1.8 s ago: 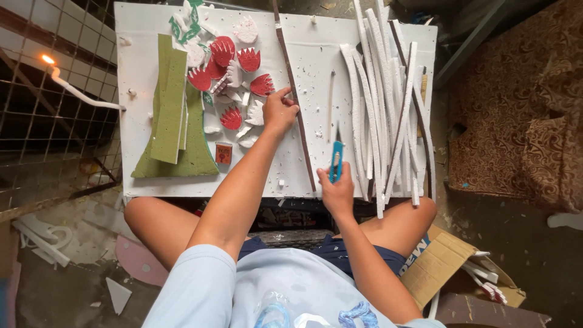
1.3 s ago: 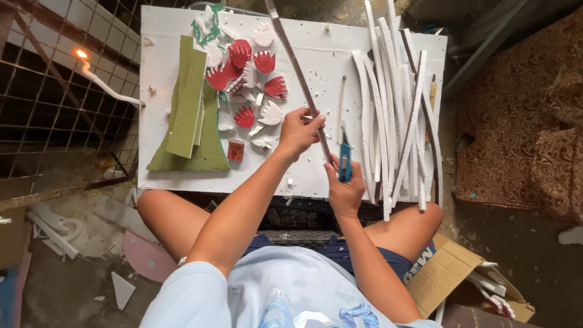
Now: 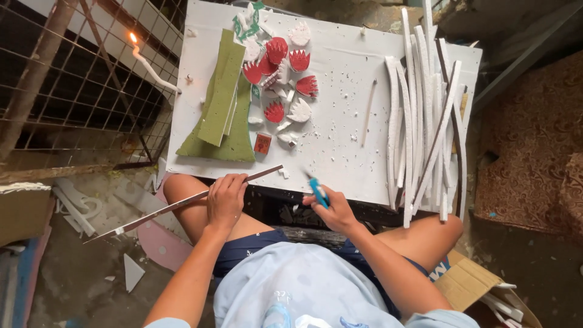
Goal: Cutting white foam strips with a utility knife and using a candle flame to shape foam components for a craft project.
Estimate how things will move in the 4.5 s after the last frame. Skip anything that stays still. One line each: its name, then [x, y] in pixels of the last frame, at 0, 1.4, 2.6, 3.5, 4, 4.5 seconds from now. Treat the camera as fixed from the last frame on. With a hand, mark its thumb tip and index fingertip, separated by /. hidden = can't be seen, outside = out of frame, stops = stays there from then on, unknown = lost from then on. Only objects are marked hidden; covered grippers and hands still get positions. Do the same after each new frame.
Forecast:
long brown-edged foam strip with pointed end: [185, 202] [212, 181] [214, 174] [222, 178] stops
blue utility knife: [316, 190] [348, 151] stops
translucent glue stick: [369, 113] [369, 113] [337, 74] [156, 29] stops
left hand: [247, 182]/[246, 175] [283, 169]/[286, 163] [303, 153]/[301, 146] [302, 164]/[299, 163] [303, 162]/[298, 157] [304, 160]/[298, 151]
right hand: [307, 202]/[311, 199] [319, 167]/[322, 153] [336, 97]/[338, 93] [169, 36]/[165, 31] [164, 34]/[165, 32] [166, 35]/[166, 36]

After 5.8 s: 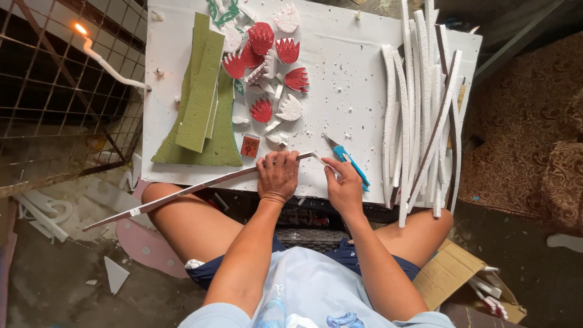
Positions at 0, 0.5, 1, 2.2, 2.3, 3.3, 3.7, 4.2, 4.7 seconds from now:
translucent glue stick: [328, 167] [327, 164] [330, 161] [361, 115] stops
red foam tulip: [297, 79] [297, 79] [297, 79] [329, 124] [333, 140] [324, 149] stops
right hand: [327, 170]/[322, 160] [333, 166]/[324, 160] [337, 162]/[330, 156] [331, 125]/[341, 111] [334, 142]/[342, 129] [325, 151]/[333, 138] [326, 151]/[335, 138] [326, 152]/[334, 138] [320, 153]/[333, 137]

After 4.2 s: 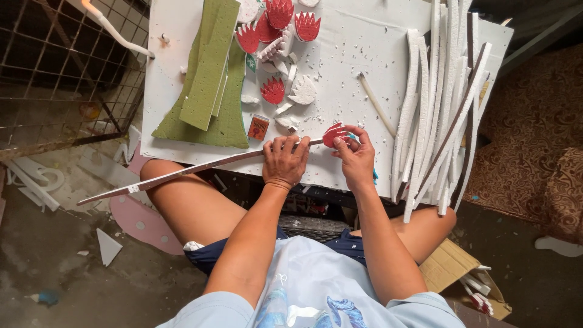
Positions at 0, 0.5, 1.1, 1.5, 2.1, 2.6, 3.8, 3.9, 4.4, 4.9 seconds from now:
long brown-edged foam strip with pointed end: [200, 168] [200, 168] [201, 168] [201, 167] [202, 166] [202, 167] [204, 163] [222, 159] [214, 6] [221, 18]
red foam tulip: [334, 136] [334, 133] [337, 134] [336, 136] [336, 136] [337, 135] [338, 130] [332, 103] outside outside
left hand: [307, 145]/[306, 140] [307, 146]/[306, 139] [307, 146]/[307, 139] [308, 145]/[307, 140] [308, 146]/[307, 139] [308, 146]/[308, 140] [307, 139]/[307, 133] [300, 124]/[300, 118] [222, 6]/[218, 4] [226, 50]/[220, 19]
right hand: [336, 139]/[346, 125] [330, 140]/[345, 124] [321, 144]/[348, 124] [320, 144]/[347, 125] [333, 142]/[348, 124] [333, 143]/[349, 125] [325, 172]/[324, 174] [324, 173]/[324, 173] stops

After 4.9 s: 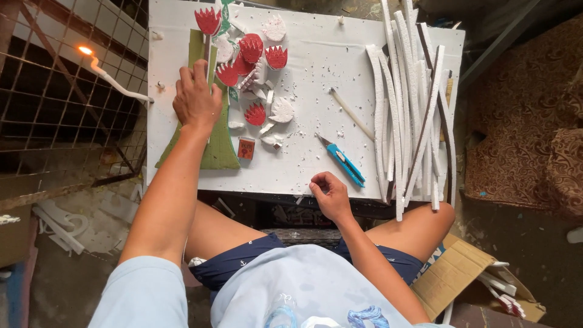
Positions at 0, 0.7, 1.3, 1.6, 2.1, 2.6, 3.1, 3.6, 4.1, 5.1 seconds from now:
long brown-edged foam strip with pointed end: [206, 64] [204, 120] [201, 82] [187, 86] [162, 135] [167, 130] stops
red foam tulip: [208, 21] [224, 23] [209, 11] [209, 18] [211, 21] [215, 25] stops
curved brown-edged foam strip: hidden hidden hidden hidden hidden hidden [415, 117] [344, 137] [329, 132] [311, 138]
left hand: [213, 88]/[203, 64] [267, 86]/[249, 60] [199, 77]/[199, 63] [187, 82]/[186, 71] [192, 86]/[180, 75] [289, 163]/[288, 154] [330, 184]/[331, 175] [336, 205]/[334, 197] [327, 205]/[322, 194] [314, 180]/[308, 170]
right hand: [312, 186]/[312, 184] [312, 186]/[312, 183] [311, 184]/[312, 182] [311, 184]/[312, 182] [310, 185]/[312, 183] [388, 150]/[390, 149] [402, 151]/[405, 140] [348, 161]/[337, 151] [331, 163]/[319, 152] [347, 173]/[354, 161]

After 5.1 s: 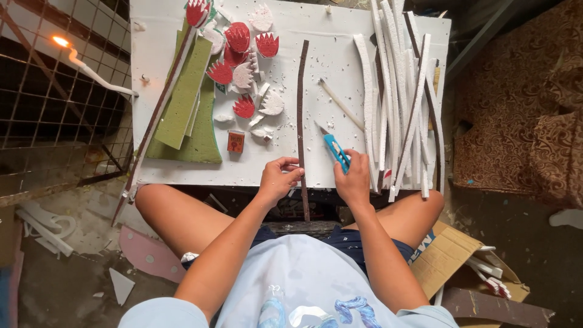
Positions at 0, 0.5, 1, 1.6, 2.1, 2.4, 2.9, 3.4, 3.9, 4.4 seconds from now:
blue utility knife: [335, 149] [361, 133] [356, 108] [338, 150] [335, 173] [337, 170] [342, 155] [332, 118] [363, 54] [354, 12]
curved brown-edged foam strip: [300, 130] [314, 128] [313, 126] [306, 127] [309, 149] [310, 147] [314, 143] [317, 139] [316, 134] [317, 132]
left hand: [304, 172]/[297, 163] [312, 179]/[306, 168] [314, 180]/[308, 169] [315, 172]/[308, 164] [303, 120]/[298, 115] [301, 116]/[296, 103] [300, 109]/[299, 98] [305, 108]/[303, 99] [303, 107]/[304, 96] [306, 108]/[303, 93]
right hand: [336, 165]/[343, 153] [344, 138]/[346, 144] [335, 119]/[340, 125] [321, 170]/[329, 166] [323, 195]/[330, 187] [328, 189]/[335, 189] [343, 156]/[327, 162] [331, 141]/[337, 133] [356, 81]/[358, 78] [367, 36]/[368, 29]

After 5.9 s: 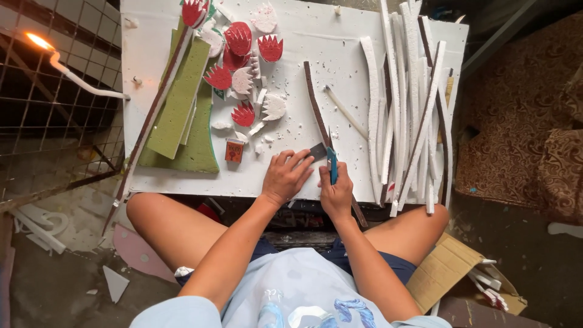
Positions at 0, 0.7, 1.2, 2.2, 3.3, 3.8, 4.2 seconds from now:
blue utility knife: [332, 162] [323, 176] [319, 177] [323, 168] [321, 182] [324, 168] [323, 165]
small dark gray sharpening stone: [317, 152] [302, 161] [302, 157] stops
left hand: [312, 164]/[313, 154] [300, 171]/[300, 167] [301, 169]/[298, 168] [301, 170]/[300, 166] [301, 168]/[299, 166] stops
right hand: [319, 167]/[325, 172] [321, 179]/[326, 172] [317, 184]/[308, 168] [319, 178]/[310, 161] [322, 188]/[311, 168] [320, 176]/[310, 158] [320, 176]/[310, 159]

